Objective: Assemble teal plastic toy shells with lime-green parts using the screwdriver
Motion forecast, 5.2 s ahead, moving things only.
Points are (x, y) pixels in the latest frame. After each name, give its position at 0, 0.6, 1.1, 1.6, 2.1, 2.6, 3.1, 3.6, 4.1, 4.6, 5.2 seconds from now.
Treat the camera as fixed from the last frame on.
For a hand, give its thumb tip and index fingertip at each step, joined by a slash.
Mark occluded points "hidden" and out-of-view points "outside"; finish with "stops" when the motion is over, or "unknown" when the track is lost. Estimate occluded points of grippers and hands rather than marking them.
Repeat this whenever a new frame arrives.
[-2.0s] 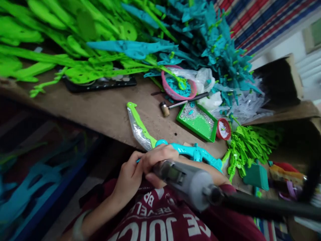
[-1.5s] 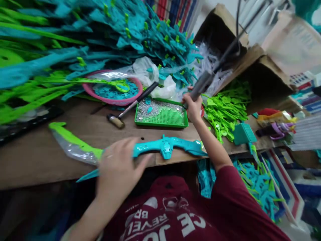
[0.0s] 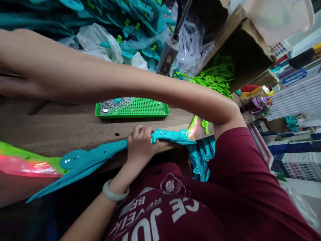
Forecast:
teal and lime-green toy bow: (140, 139) (144, 139) (147, 137) (146, 147) (144, 149) (145, 148) (149, 150) (149, 148) (146, 145) (143, 145) (150, 143)
small mallet with black handle: hidden outside (11, 144) (68, 149) (160, 120) (214, 145) (204, 130) (182, 111) (185, 110) stops
left hand: (154, 139)/(152, 133) (162, 142)/(155, 131) (160, 147)/(155, 134) (160, 151)/(159, 142) (156, 156)/(159, 151) (155, 155)/(160, 151) (154, 158)/(159, 154) (153, 156)/(157, 154) (156, 153)/(157, 151) (166, 142)/(159, 138) (163, 142)/(160, 135)

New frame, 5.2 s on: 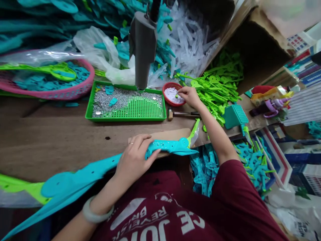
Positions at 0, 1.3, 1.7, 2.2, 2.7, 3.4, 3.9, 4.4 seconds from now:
teal and lime-green toy bow: (143, 150) (141, 149) (141, 150) (140, 150) (141, 150) (142, 150) (123, 154) (112, 164)
small white plastic tab: hidden hidden hidden hidden hidden (167, 138) (166, 146) hidden
left hand: (158, 149)/(154, 141) (153, 152)/(152, 145) (153, 151)/(152, 144) (152, 150)/(151, 145) (151, 150)/(151, 145) (144, 163)/(147, 143) (112, 183)/(141, 177) (115, 180)/(134, 166)
right hand: (178, 95)/(177, 96) (170, 144)/(168, 146) (169, 144)/(166, 146) (170, 144)/(166, 147) (168, 146)/(165, 147) (187, 151)/(185, 143) (224, 145)/(208, 140) (204, 166)/(193, 149)

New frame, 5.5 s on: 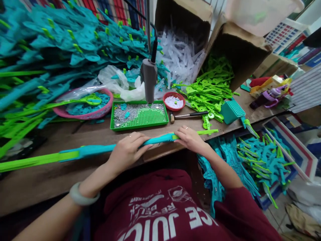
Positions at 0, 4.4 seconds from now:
teal and lime-green toy bow: (138, 143) (153, 160)
small mallet with black handle: (188, 116) (179, 149)
left hand: (150, 144)/(150, 141) (145, 163)/(150, 172)
right hand: (173, 142)/(174, 135) (177, 158)/(169, 156)

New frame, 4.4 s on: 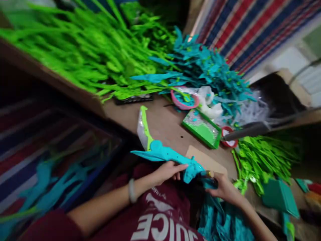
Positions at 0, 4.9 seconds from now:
small mallet with black handle: (211, 179) (236, 172)
left hand: (188, 166)/(182, 176) (221, 229)/(211, 216)
right hand: (208, 187)/(202, 178) outside

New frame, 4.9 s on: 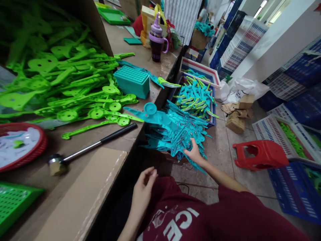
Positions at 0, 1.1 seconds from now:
teal bow shell half: (173, 127) (164, 163)
right hand: (180, 152)/(183, 143) (183, 157)/(171, 149)

